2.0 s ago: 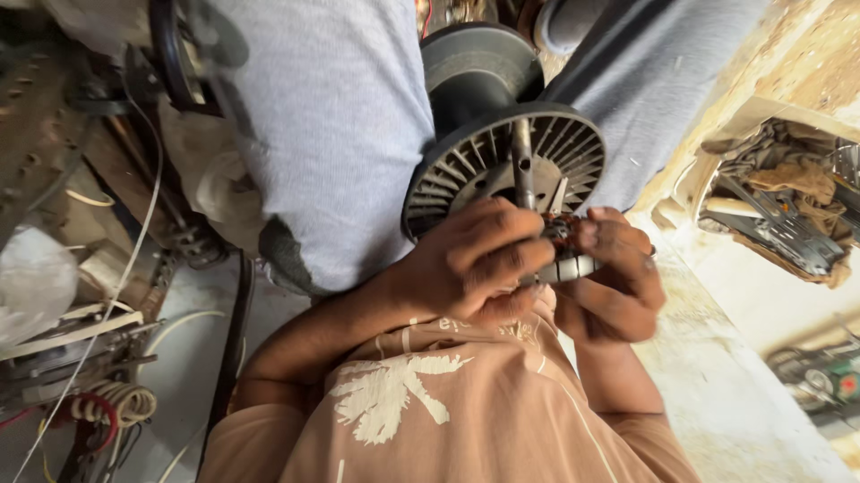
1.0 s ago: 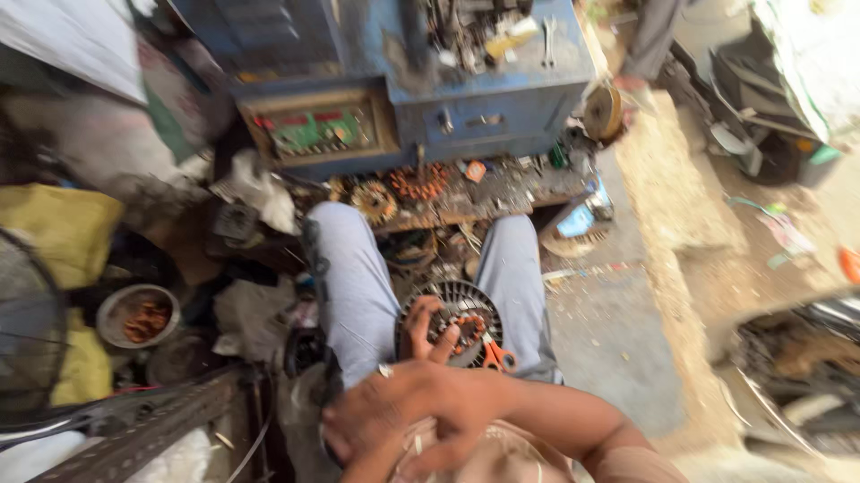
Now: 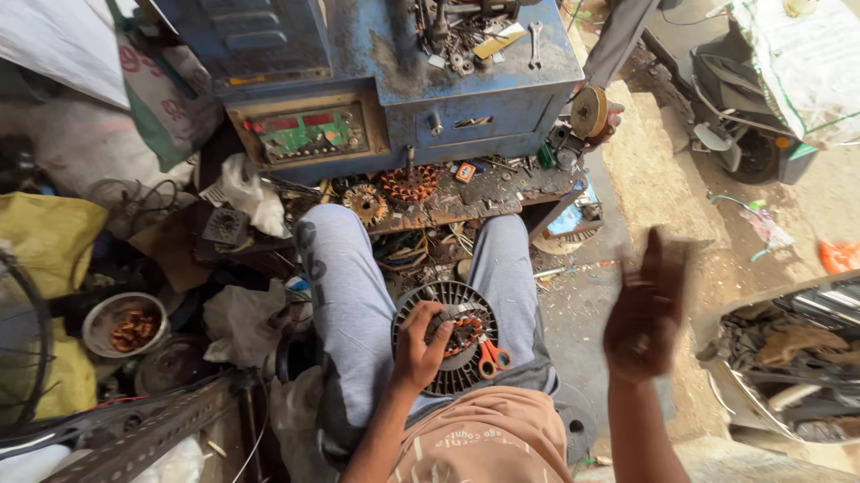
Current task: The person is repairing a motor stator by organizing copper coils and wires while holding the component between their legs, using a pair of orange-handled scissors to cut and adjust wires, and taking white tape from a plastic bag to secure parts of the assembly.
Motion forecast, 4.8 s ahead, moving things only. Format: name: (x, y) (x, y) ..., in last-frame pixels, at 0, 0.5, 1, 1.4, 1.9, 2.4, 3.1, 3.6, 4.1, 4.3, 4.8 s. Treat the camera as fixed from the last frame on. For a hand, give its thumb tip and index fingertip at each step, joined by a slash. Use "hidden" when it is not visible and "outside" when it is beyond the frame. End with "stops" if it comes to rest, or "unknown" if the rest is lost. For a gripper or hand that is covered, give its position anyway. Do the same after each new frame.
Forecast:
motor stator with copper coils and shaft: (456, 333) (461, 330) (454, 328) (451, 332) (444, 318) (431, 312) (441, 308) (440, 305) (425, 298) stops
left hand: (449, 321)/(446, 312) (453, 320)/(450, 308) (444, 318)/(440, 307) (444, 322)/(440, 314) (440, 319)/(430, 307) (441, 316)/(427, 306) (439, 320)/(428, 305) (441, 326)/(431, 303) (441, 318)/(428, 307) (442, 320)/(427, 306) (438, 310)/(403, 279)
right hand: (663, 324)/(684, 255) (527, 285)/(549, 249) (765, 171)/(807, 153) (774, 144)/(799, 123) (478, 324)/(480, 295) (514, 275)/(529, 248) (468, 291)/(480, 292) (458, 297)/(468, 290) (410, 289)/(424, 288) (412, 294)/(424, 291) (470, 268)/(464, 276)

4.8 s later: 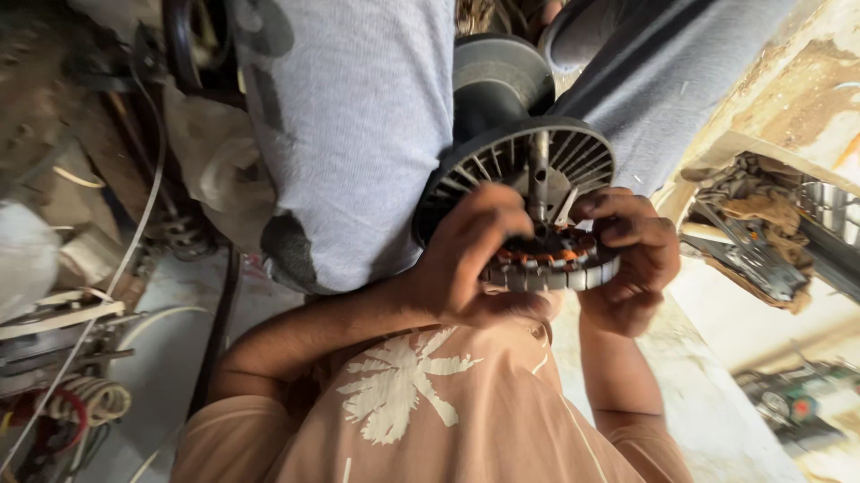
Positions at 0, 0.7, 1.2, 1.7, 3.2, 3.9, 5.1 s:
motor stator with copper coils and shaft: (546, 255) (549, 274) (541, 243) (549, 243) (549, 227) (542, 232) (535, 220)
blue-handled screwdriver: hidden hidden hidden hidden (701, 294) (605, 324) (583, 335)
left hand: (552, 316)/(525, 226) (532, 319)/(552, 299) (528, 260)/(519, 250) (518, 275)/(524, 260) (517, 264)/(520, 248) (512, 271)/(513, 252) (505, 257)/(508, 239)
right hand: (658, 296)/(612, 234) (630, 282)/(627, 241) (581, 251)/(590, 239) (540, 284)/(553, 285) (754, 324)/(746, 303) (640, 324)/(642, 305) (591, 324)/(606, 334)

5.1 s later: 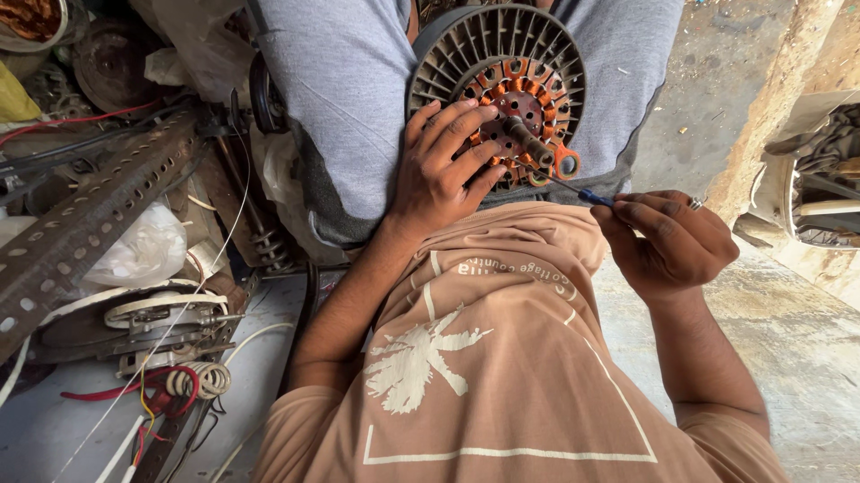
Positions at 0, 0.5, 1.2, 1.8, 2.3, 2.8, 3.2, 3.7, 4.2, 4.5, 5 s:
blue-handled screwdriver: (578, 192) (552, 215) (619, 146) (585, 104) (565, 105) (565, 105) (565, 105) (565, 105) (565, 105) (565, 105) (655, 103)
left hand: (503, 168)/(498, 148) (496, 160)/(497, 141) (507, 159)/(497, 141) (516, 169)/(512, 159) (475, 146)/(469, 140) (507, 170)/(510, 156) (484, 164)/(481, 143) (489, 137)/(484, 105) (504, 104)/(502, 40) (505, 92)/(527, 44) (501, 142)/(532, 111)
right hand: (602, 201)/(624, 208) (555, 233)/(570, 244) (623, 177)/(639, 196) (581, 111)/(598, 123) (559, 143)/(559, 120) (580, 161)/(588, 153) (532, 159)/(537, 144) (563, 165)/(576, 146) (546, 122)/(558, 91) (573, 120)/(581, 95) (649, 118)/(661, 99)

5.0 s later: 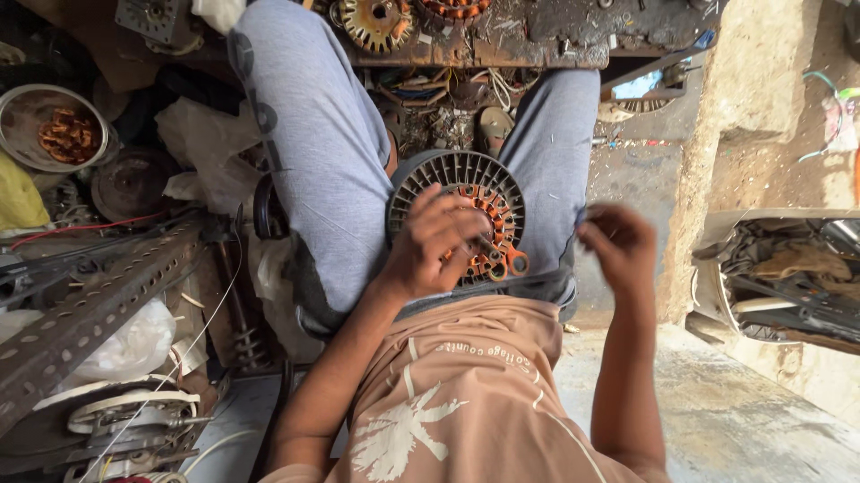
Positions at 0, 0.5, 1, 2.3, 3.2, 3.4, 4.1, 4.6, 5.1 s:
blue-handled screwdriver: (582, 217) (604, 18) hidden hidden hidden hidden hidden hidden hidden
left hand: (463, 246)/(484, 224) (479, 254)/(488, 235) (463, 265)/(455, 246) (454, 235)/(458, 220) (447, 191)/(450, 179) (452, 187)/(450, 157) (466, 197)/(466, 155) (464, 205)/(468, 170) (457, 201)/(464, 169)
right hand: (581, 228)/(587, 214) (599, 28)/(613, 12) (512, 265)/(516, 257) (493, 263)/(499, 246) (527, 204)/(500, 196) (526, 200)/(497, 194) (508, 238)/(516, 218) (523, 219)/(522, 199) (560, 217)/(552, 208)

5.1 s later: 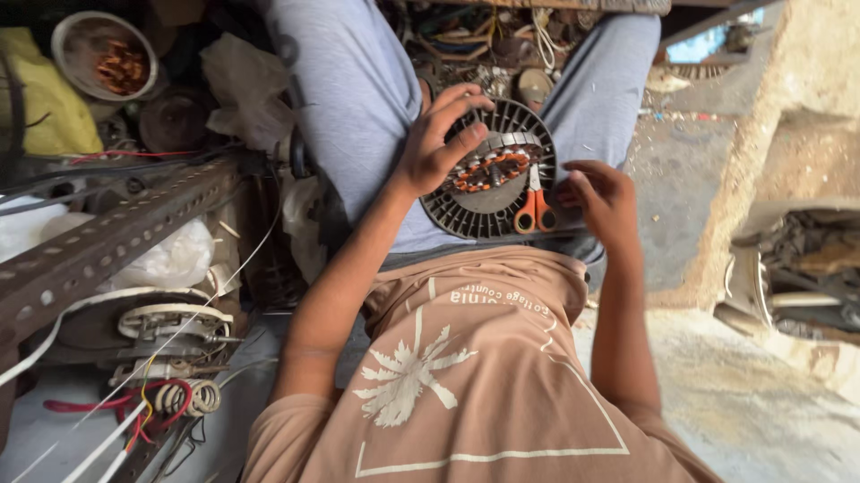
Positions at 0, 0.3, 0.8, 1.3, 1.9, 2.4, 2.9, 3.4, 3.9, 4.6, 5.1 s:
motor stator with copper coils and shaft: (493, 161) (495, 167) (492, 156) (492, 151) (495, 155) (494, 143) (491, 137) (491, 135) (478, 135) stops
blue-handled screwdriver: hidden hidden hidden hidden hidden hidden hidden (518, 161) (481, 149) (531, 179) (503, 160)
left hand: (479, 132)/(489, 107) (481, 134)/(489, 112) (476, 128)/(487, 106) (475, 124)/(485, 104) (475, 125)/(480, 104) (489, 153)/(493, 125) (505, 163)/(476, 154) (483, 159)/(474, 159) (462, 150)/(464, 124) stops
right hand: (584, 168)/(576, 159) (629, 104)/(605, 86) (607, 103)/(613, 93) (483, 167)/(489, 164) (490, 173)/(490, 173) unknown

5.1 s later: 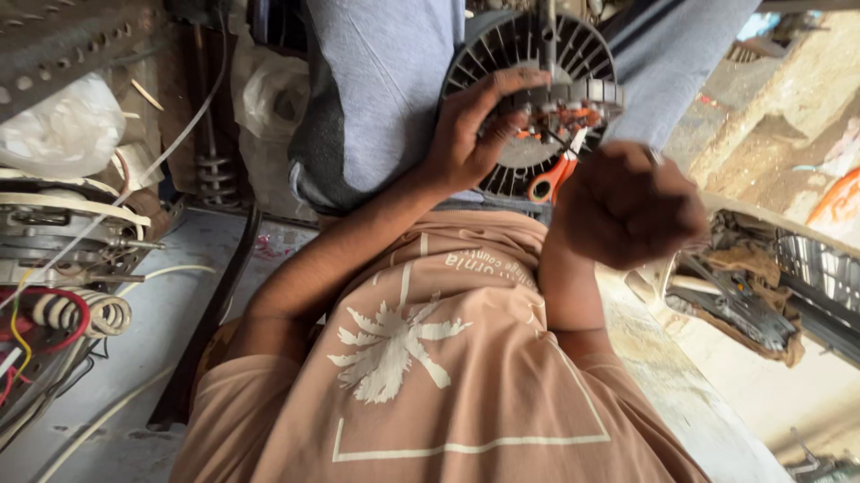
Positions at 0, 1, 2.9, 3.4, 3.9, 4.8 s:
motor stator with copper coils and shaft: (556, 102) (552, 106) (541, 199) (545, 139) (553, 130) (553, 130)
blue-handled screwdriver: (575, 156) (637, 158) (637, 237) hidden hidden hidden
left hand: (524, 114)/(537, 80) (542, 133)/(541, 126) (531, 262)/(553, 132) (550, 158)/(545, 80) (405, 105)/(395, 56) (553, 241)/(576, 185)
right hand: (708, 240)/(655, 227) (803, 214)/(725, 213) (619, 241)/(621, 221) unknown

